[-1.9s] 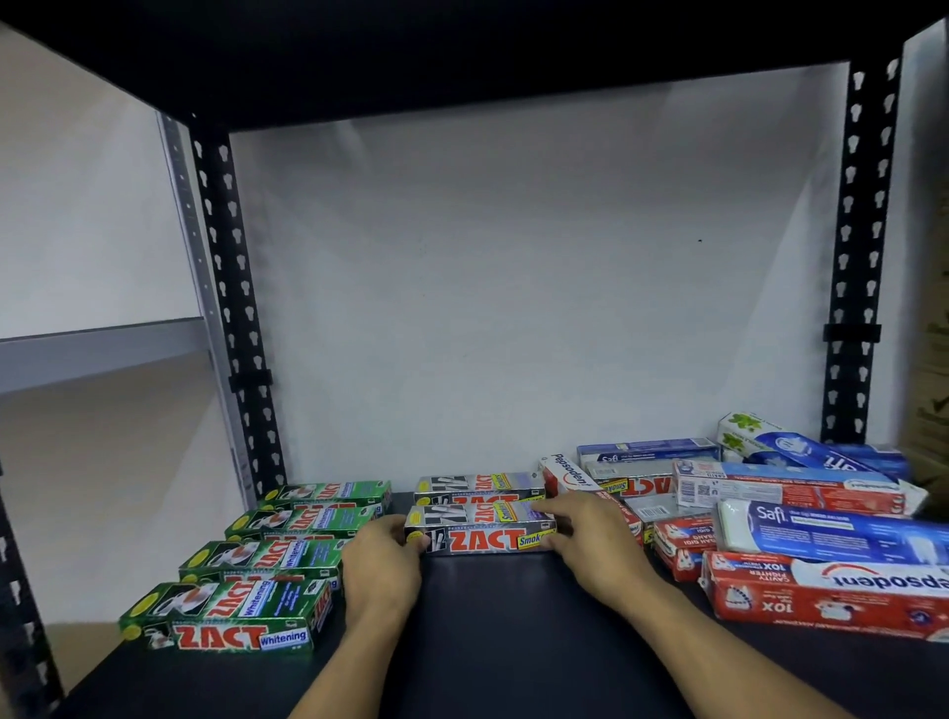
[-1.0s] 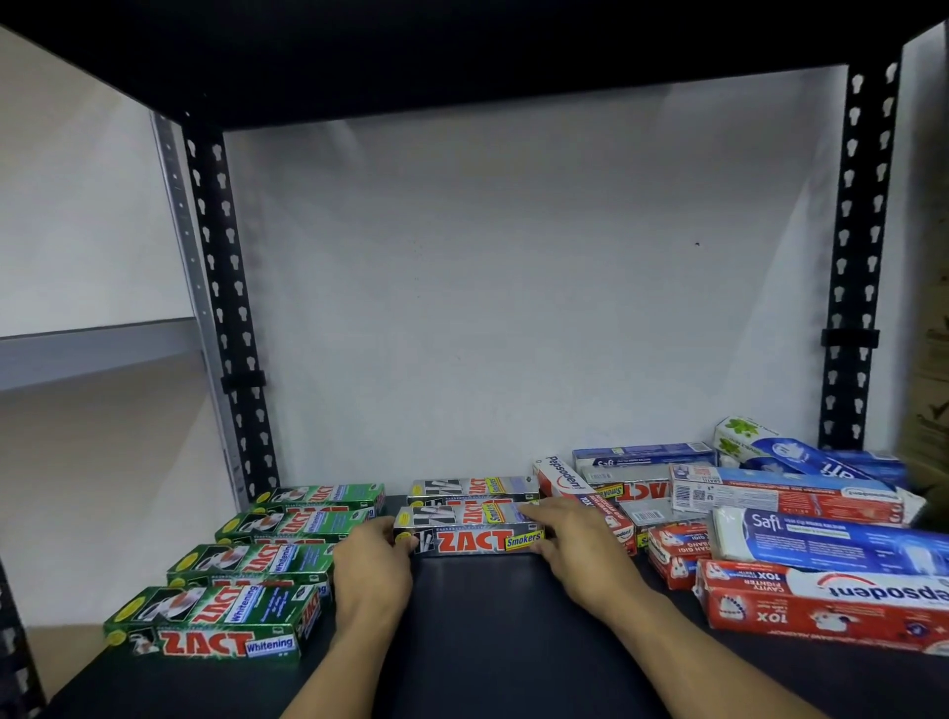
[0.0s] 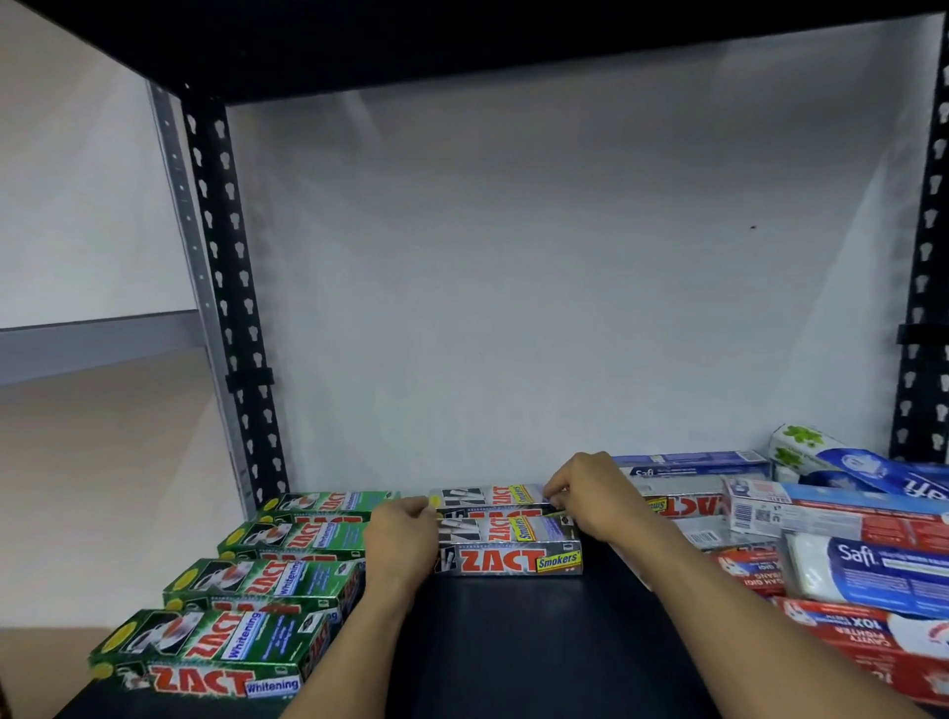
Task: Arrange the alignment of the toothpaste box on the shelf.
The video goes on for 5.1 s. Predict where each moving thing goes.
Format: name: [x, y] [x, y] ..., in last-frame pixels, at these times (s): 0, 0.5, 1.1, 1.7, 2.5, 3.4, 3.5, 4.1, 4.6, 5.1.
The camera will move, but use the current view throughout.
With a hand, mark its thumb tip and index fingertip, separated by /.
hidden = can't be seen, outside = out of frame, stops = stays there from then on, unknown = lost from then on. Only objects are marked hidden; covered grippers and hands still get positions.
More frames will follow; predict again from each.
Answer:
grey Zact Smokers toothpaste box: [492, 498] [507, 518] stops
grey Zact Smokers toothpaste box: [504, 544] [504, 544] [502, 549] [507, 556] [506, 570] stops
grey Zact Smokers toothpaste box: [715, 531] [715, 531] [715, 531] [715, 531] [717, 523] [741, 499] [731, 490] [682, 419] [622, 476] [590, 500]
left hand: [427, 512]/[446, 520] [410, 529]/[432, 526] [418, 555]/[415, 530] [435, 542]/[442, 508] [676, 558]/[662, 515] [665, 537]/[659, 497] [674, 523]/[656, 470] [681, 487]/[648, 404] [596, 533]/[585, 473] [589, 534]/[575, 457]
right hand: [558, 492]/[546, 491] [551, 496]/[543, 488] [574, 545]/[543, 526] [577, 547]/[557, 509] [711, 528]/[681, 496] [705, 476]/[673, 446] [698, 461]/[668, 426] [741, 370]/[721, 338] [684, 466]/[687, 396] [638, 459]/[645, 401]

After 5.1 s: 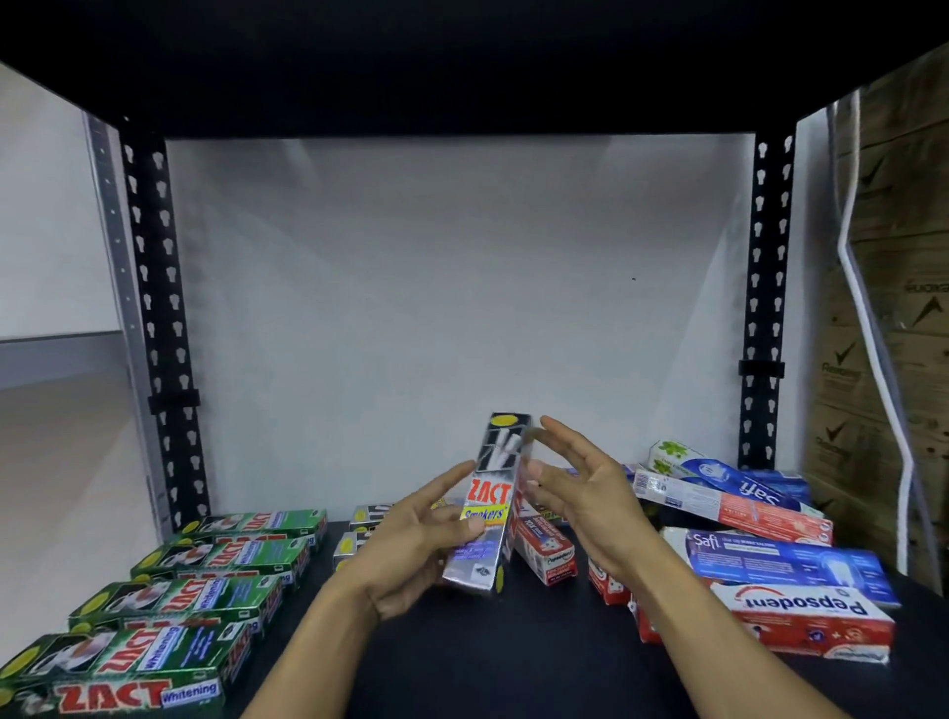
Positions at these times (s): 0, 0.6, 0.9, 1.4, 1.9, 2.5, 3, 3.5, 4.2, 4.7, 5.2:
grey Zact Smokers toothpaste box: [356, 549] [356, 549] [356, 549] [356, 549] [356, 549] [356, 549] [356, 549] [356, 549] [356, 549] [407, 544] [402, 545]
grey Zact Smokers toothpaste box: [489, 503] [436, 478] [429, 496] [433, 552] [425, 600] [413, 598] [408, 594] stops
left hand: [487, 531]/[481, 468] [439, 489]/[403, 451] [425, 494]/[359, 453] [382, 557]/[347, 536] [360, 613]/[332, 585] [352, 610]/[315, 586] [343, 604]/[307, 586] [341, 606]/[315, 587] [341, 594]/[336, 590] [342, 553]/[328, 542] [332, 565]/[322, 547]
right hand: [527, 467]/[538, 420] [485, 538]/[473, 493] [492, 545]/[483, 504] [510, 608]/[503, 533] [509, 617]/[491, 572] [491, 603]/[477, 561] [480, 605]/[474, 557] [479, 608]/[471, 559] [483, 571]/[480, 531] [478, 542]/[471, 526] [481, 543]/[468, 528]

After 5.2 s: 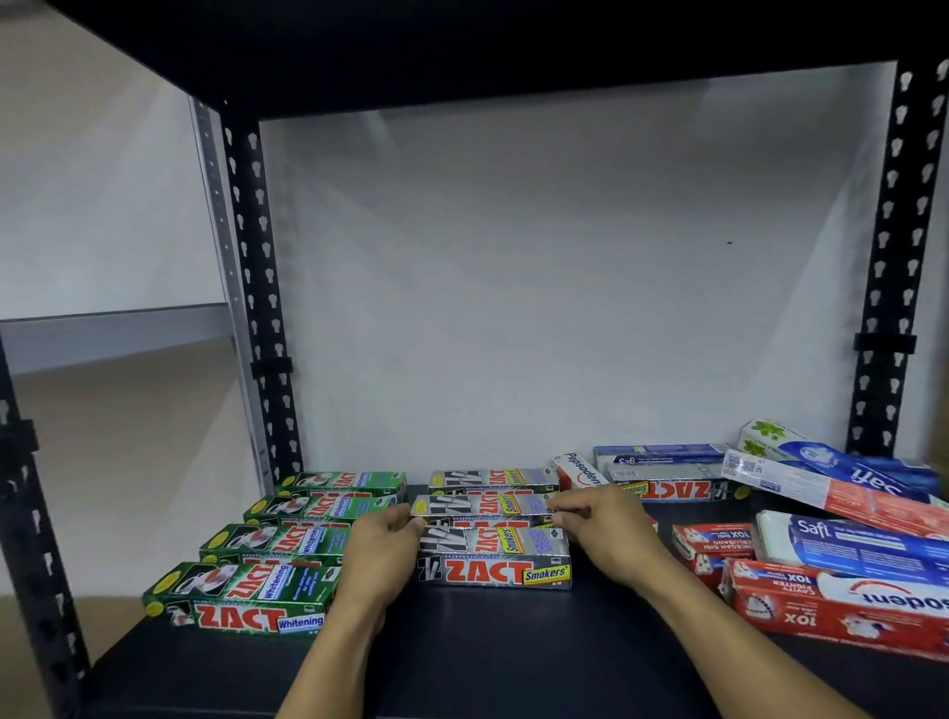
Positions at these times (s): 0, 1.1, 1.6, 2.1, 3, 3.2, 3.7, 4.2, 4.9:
blue Safi toothpaste box: [660, 455] [660, 455] [660, 455] [660, 455] [660, 455] [660, 455] [660, 455] [660, 455] [688, 446]
right hand: [559, 513]/[545, 498] [558, 483]/[536, 488] [552, 479]/[533, 475] [545, 485]/[534, 477] [546, 484]/[536, 480] [547, 479]/[537, 468] [674, 478]/[658, 446] [697, 463]/[684, 437] [721, 451]/[708, 429]

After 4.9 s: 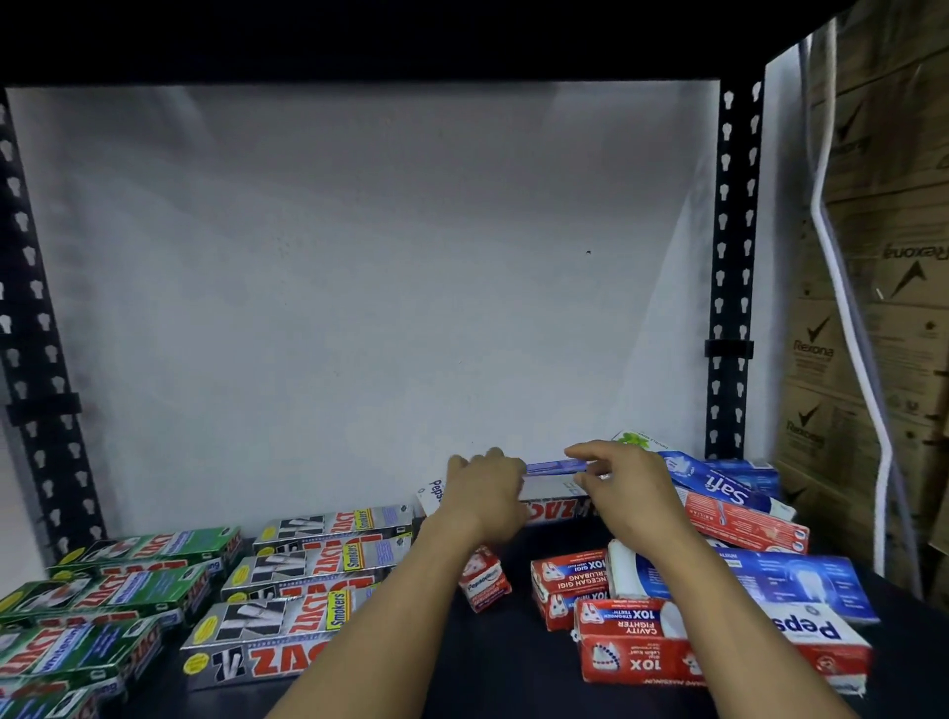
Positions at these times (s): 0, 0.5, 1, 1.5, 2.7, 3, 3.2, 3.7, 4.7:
grey Zact Smokers toothpaste box: [546, 500] [488, 424] [437, 481] [395, 605] outside outside outside outside outside
blue Safi toothpaste box: [552, 467] [537, 488] stops
left hand: [528, 502]/[520, 478] [482, 459]/[479, 430] [413, 472]/[388, 406] [263, 608]/[361, 544] [208, 714]/[156, 676] outside/[137, 701] outside/[130, 697] outside/[126, 700] outside/[116, 705]
right hand: [580, 472]/[569, 448] [522, 443]/[529, 396] [479, 531]/[468, 472] [512, 579]/[504, 512] outside/[402, 637] outside/[371, 651] outside/[373, 642] outside/[375, 654] outside/[367, 646]

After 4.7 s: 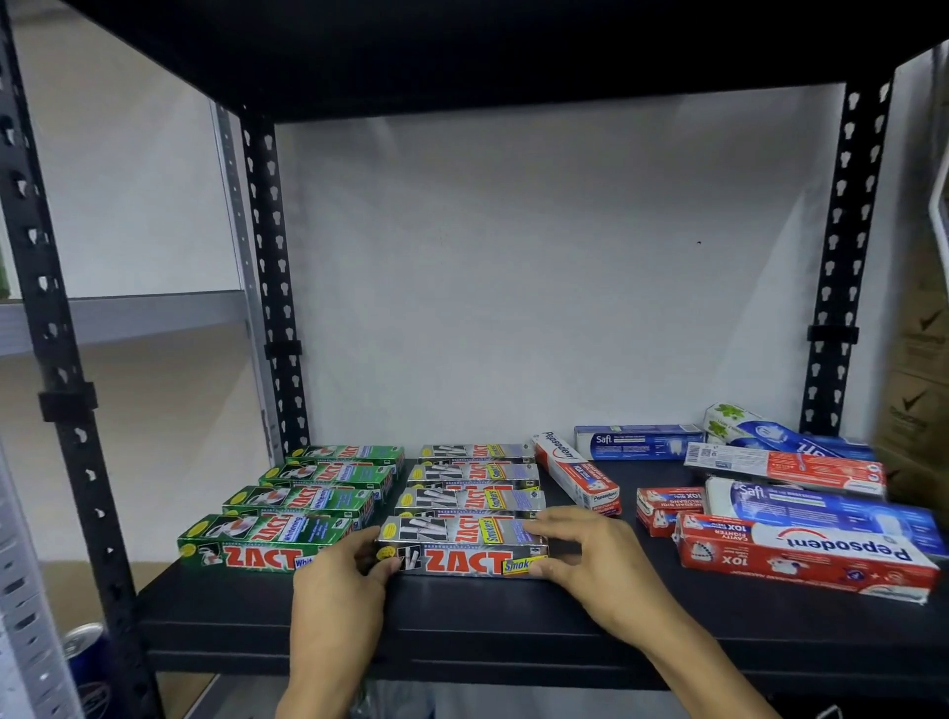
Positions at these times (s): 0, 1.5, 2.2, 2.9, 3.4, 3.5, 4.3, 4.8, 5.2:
red and white Pepsodent box: [805, 557] [744, 513] [482, 422] [445, 446] [448, 467] [450, 467] [424, 473] stops
red and white Pepsodent box: [575, 473] [575, 473] [575, 473] [575, 473] [575, 473] [575, 473] [597, 481] [588, 480] [595, 415]
red and white Pepsodent box: [672, 508] [672, 508] [672, 508] [672, 508] [672, 508] [672, 508] [751, 496] [771, 498] [767, 473]
blue Safi toothpaste box: [826, 513] [892, 521] [648, 463] [486, 496] [496, 492] stops
left hand: [397, 558]/[376, 523] [679, 488]/[690, 458] [452, 441]/[444, 411] [412, 463]/[416, 438] [408, 471]/[420, 462] [416, 467]/[428, 462] [622, 462]/[591, 437] [595, 455]/[591, 448] [595, 408]/[597, 401]
right hand: [533, 566]/[526, 515] [868, 553]/[822, 493] [661, 488]/[655, 432] [523, 489]/[495, 458] [557, 474]/[542, 446] [592, 463]/[581, 437] [741, 523]/[713, 483] [743, 520]/[717, 483] [736, 501]/[717, 463]

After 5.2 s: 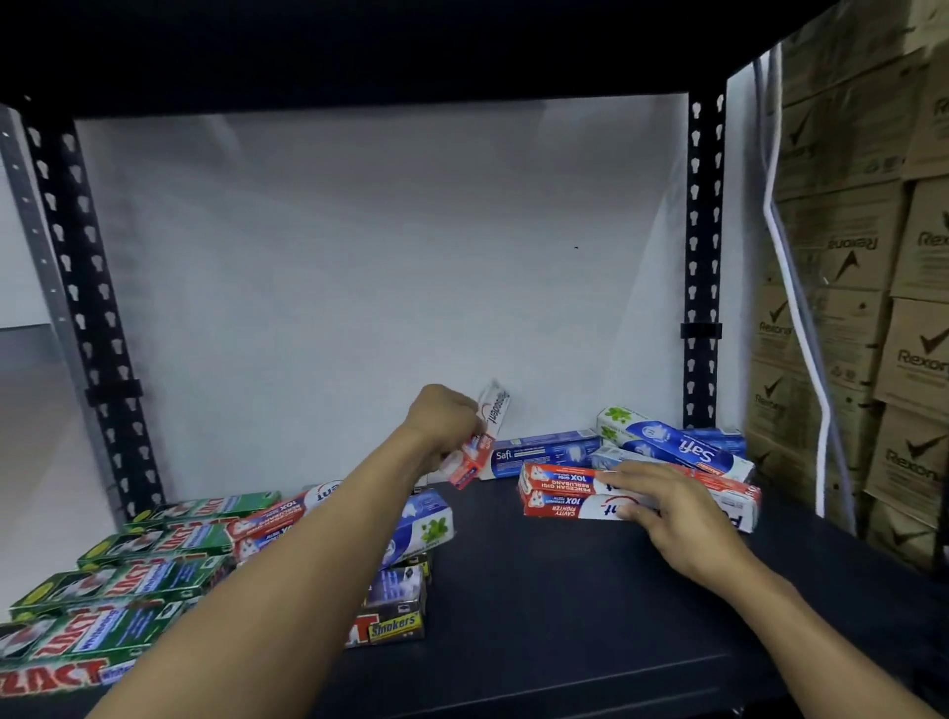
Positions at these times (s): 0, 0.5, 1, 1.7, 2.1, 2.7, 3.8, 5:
red and white Pepsodent box: [474, 437] [303, 466] [286, 485] [315, 480] [275, 493] stops
red and white Pepsodent box: [623, 497] [409, 482] [334, 498] [348, 512] stops
red and white Pepsodent box: [690, 485] [690, 485] [690, 485] [690, 485] [690, 485] [672, 478] [804, 514] [804, 514]
blue Safi toothpaste box: [540, 454] [540, 454] [540, 454] [540, 454] [540, 454] [550, 451] [579, 445] [566, 460]
left hand: [477, 428]/[479, 421] [280, 480]/[309, 451] [255, 490]/[285, 470] [312, 466]/[327, 461] [469, 458]/[478, 440] [530, 446]/[543, 429] [544, 468]/[554, 437] [543, 447]/[537, 439]
right hand: [620, 511]/[599, 474] [451, 486]/[423, 456] [369, 490]/[345, 467] [429, 466]/[408, 449] [621, 473]/[606, 444] [673, 480]/[666, 451] [605, 430]/[611, 405] [612, 464]/[600, 421]

